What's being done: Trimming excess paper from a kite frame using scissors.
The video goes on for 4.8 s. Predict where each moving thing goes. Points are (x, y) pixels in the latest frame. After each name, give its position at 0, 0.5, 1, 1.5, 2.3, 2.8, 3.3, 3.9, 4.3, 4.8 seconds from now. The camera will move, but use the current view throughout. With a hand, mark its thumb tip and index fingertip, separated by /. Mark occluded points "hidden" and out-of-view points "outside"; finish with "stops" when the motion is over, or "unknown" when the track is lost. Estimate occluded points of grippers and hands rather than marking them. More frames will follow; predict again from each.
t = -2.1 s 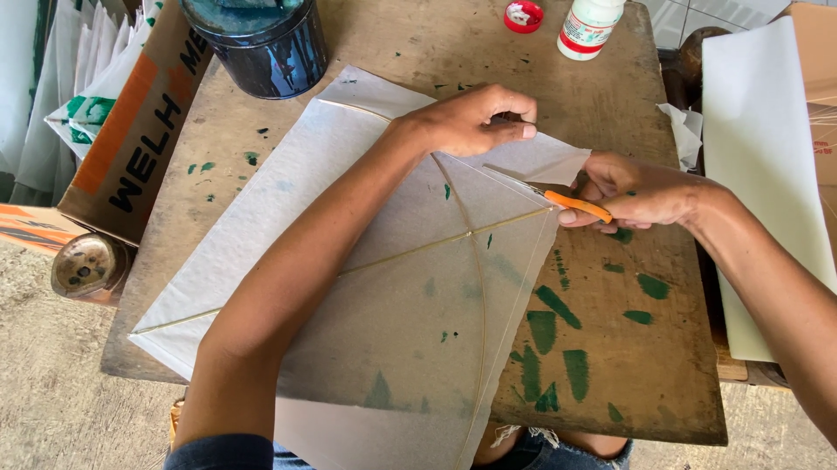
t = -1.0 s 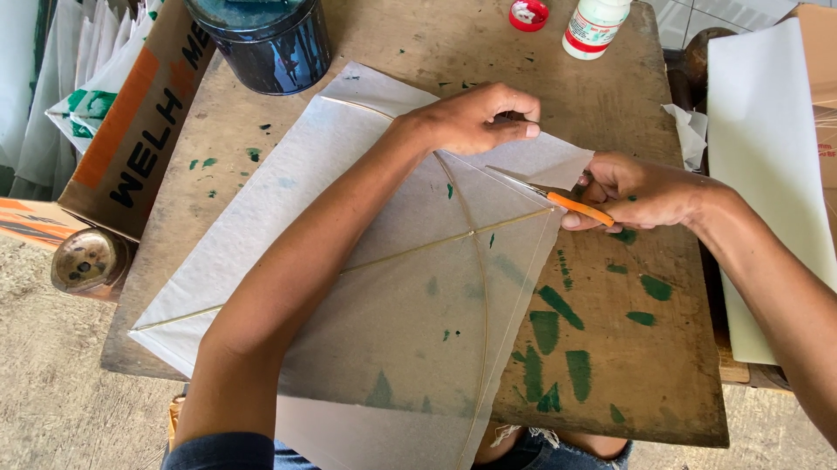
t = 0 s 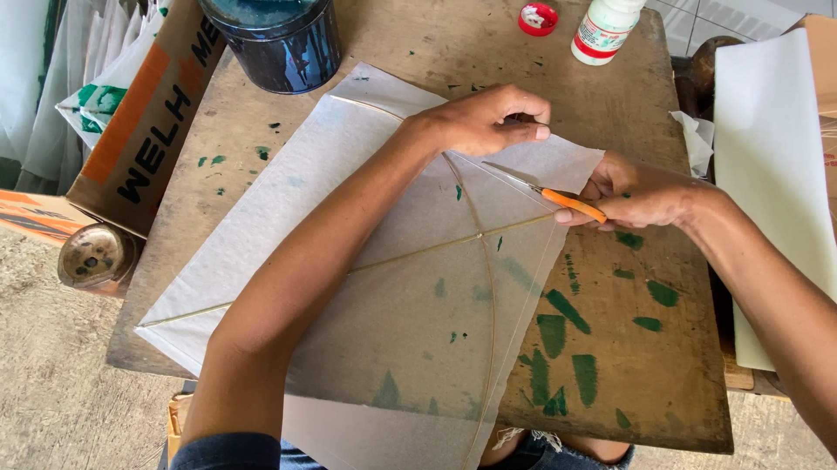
orange-handled scissors: (548, 195) (546, 191) (546, 192) (545, 193) (530, 185) stops
left hand: (547, 133)/(524, 141) (547, 132)/(524, 140) (547, 131)/(523, 141) (546, 133)/(525, 141) (546, 130)/(525, 140) (547, 129)/(526, 139) (546, 130)/(524, 139) (543, 105)/(501, 113) (506, 102)/(499, 116) (500, 115)/(495, 120)
right hand: (554, 226)/(579, 234) (553, 223)/(593, 236) (555, 225)/(594, 235) (553, 227)/(602, 235) (535, 213)/(559, 212) (532, 210)/(552, 210) (533, 212)/(545, 211) (531, 214)/(549, 214) (533, 216)/(548, 216) (534, 219)/(561, 226)

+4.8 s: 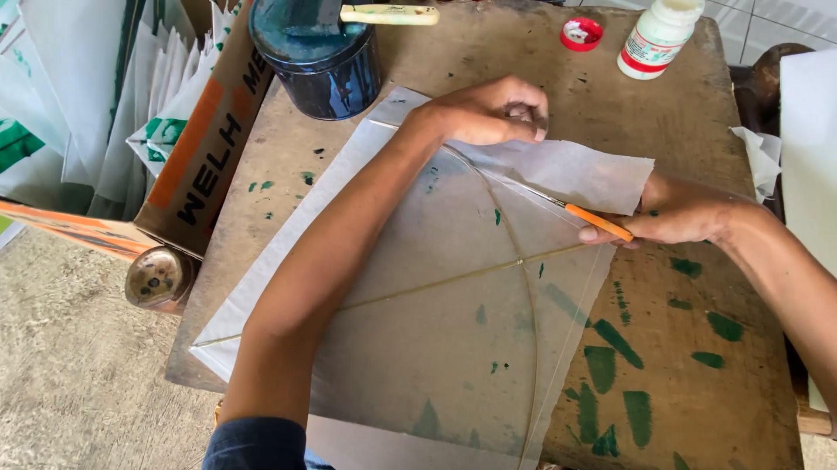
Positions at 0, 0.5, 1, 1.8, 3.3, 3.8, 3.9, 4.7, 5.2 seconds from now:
orange-handled scissors: (572, 208) (568, 205) (560, 200) (559, 202) (552, 199) (552, 199) (552, 199) (547, 195) (534, 185)
right hand: (578, 242)/(608, 251) (569, 234)/(612, 242) (562, 228)/(578, 232) (569, 232)/(568, 241) (566, 225)/(553, 234) (557, 230)/(580, 230) (557, 228)/(581, 228) (555, 224)/(536, 214) (532, 210)/(564, 212)

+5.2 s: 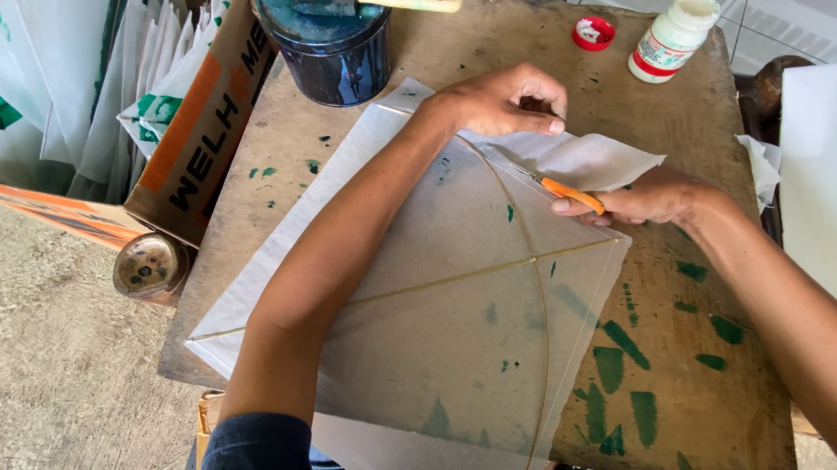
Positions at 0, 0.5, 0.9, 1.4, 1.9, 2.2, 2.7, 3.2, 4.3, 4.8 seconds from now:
orange-handled scissors: (548, 184) (545, 184) (544, 184) (544, 186) (543, 187) (553, 193) (597, 224) (606, 228) (589, 224) (596, 234)
white paper kite with bamboo frame: (451, 278) (451, 278) (450, 279) (450, 278) (449, 280) (447, 279) (455, 293) (461, 315) stops
left hand: (562, 131)/(551, 132) (564, 131)/(549, 132) (562, 132)/(549, 133) (562, 132)/(548, 133) (550, 107)/(494, 93) (552, 109)/(496, 99) (570, 146)/(542, 145) (565, 161)/(538, 151) (547, 146)/(527, 150) (546, 141)/(526, 143)
right hand: (545, 209)/(577, 212) (544, 211)/(577, 212) (544, 211)/(579, 214) (543, 214)/(570, 214) (545, 217)/(578, 222) (555, 221)/(607, 223) (605, 257)/(639, 258) (615, 259)/(638, 263) (599, 257)/(608, 239) (605, 263)/(622, 243)

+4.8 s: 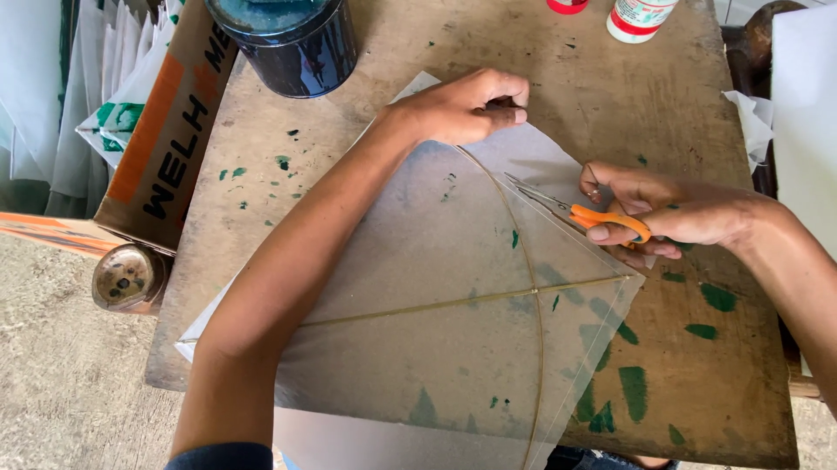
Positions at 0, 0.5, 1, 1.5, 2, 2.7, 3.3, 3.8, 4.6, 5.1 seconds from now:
orange-handled scissors: (577, 210) (554, 200) (546, 194) (544, 194) (543, 193) (541, 194) (541, 194) (535, 189) (533, 189) (524, 180)
right hand: (587, 240)/(605, 217) (563, 228)/(582, 204) (553, 222)/(582, 199) (550, 221)/(584, 193) (551, 221)/(582, 195) (548, 222)/(585, 195) (546, 220)/(585, 194) (539, 217)/(577, 192) (537, 216)/(578, 188) (527, 209)/(567, 182)

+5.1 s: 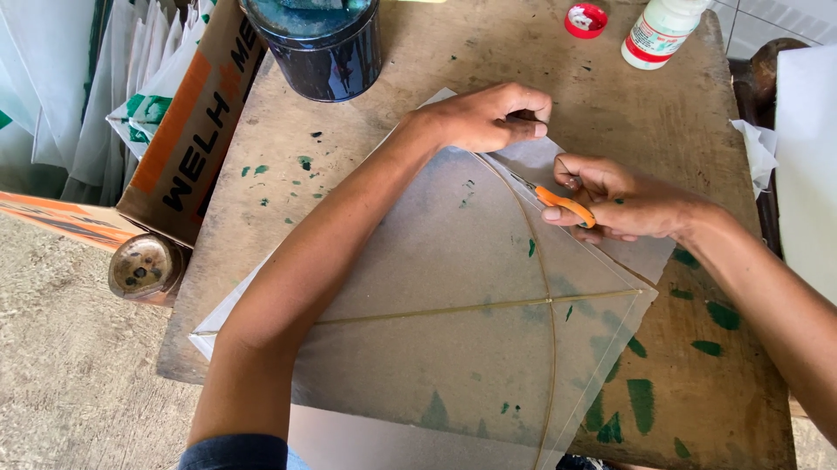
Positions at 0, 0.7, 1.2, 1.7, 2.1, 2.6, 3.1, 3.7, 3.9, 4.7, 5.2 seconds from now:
orange-handled scissors: (541, 193) (537, 191) (536, 191) (535, 187) (531, 185) (530, 187) (531, 183) (527, 179) (528, 180) (527, 181) (520, 172)
left hand: (543, 131)/(524, 136) (542, 132)/(524, 136) (542, 132)/(524, 136) (542, 132)/(522, 135) (543, 131)/(521, 136) (539, 94)/(513, 125) (521, 102)/(474, 99) stops
right hand: (543, 221)/(583, 197) (541, 218)/(578, 194) (540, 216)/(580, 193) (537, 213)/(577, 190) (534, 213)/(574, 188) (533, 213)/(572, 188) (535, 210)/(573, 186) (530, 205)/(569, 181) (532, 207)/(571, 181) (532, 208)/(570, 179) (523, 196)/(559, 177)

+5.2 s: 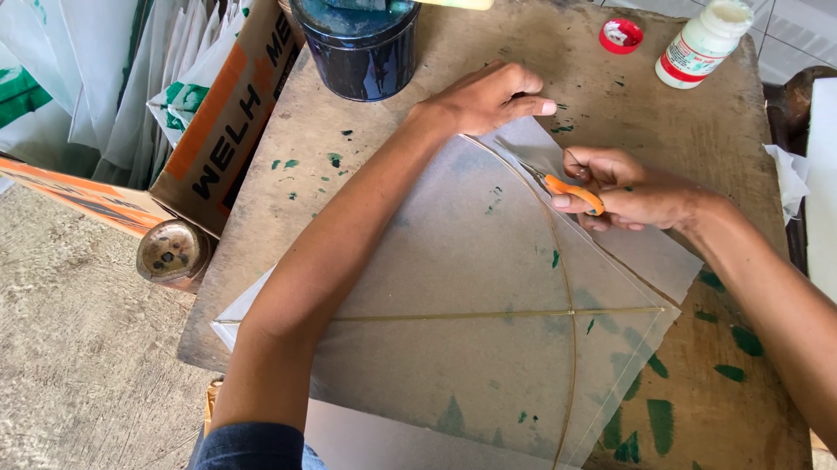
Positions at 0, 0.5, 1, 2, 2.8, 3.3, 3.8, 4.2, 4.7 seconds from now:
orange-handled scissors: (551, 181) (546, 180) (544, 178) (543, 177) (538, 175) (539, 176) (535, 170) (528, 163) (533, 164)
left hand: (555, 107)/(507, 102) (557, 107)/(508, 102) (556, 106)/(506, 98) (556, 105)/(507, 101) (556, 106)/(507, 102) (556, 105)/(507, 103) (556, 104)/(508, 101) (557, 104)/(508, 102) (556, 72)/(502, 102)
right hand: (552, 206)/(590, 189) (550, 208)/(592, 183) (548, 203)/(588, 181) (548, 204)/(589, 175) (544, 200)/(584, 172) (545, 204)/(583, 173) (539, 197)/(579, 171) (530, 188)/(570, 160) (539, 191)/(575, 164)

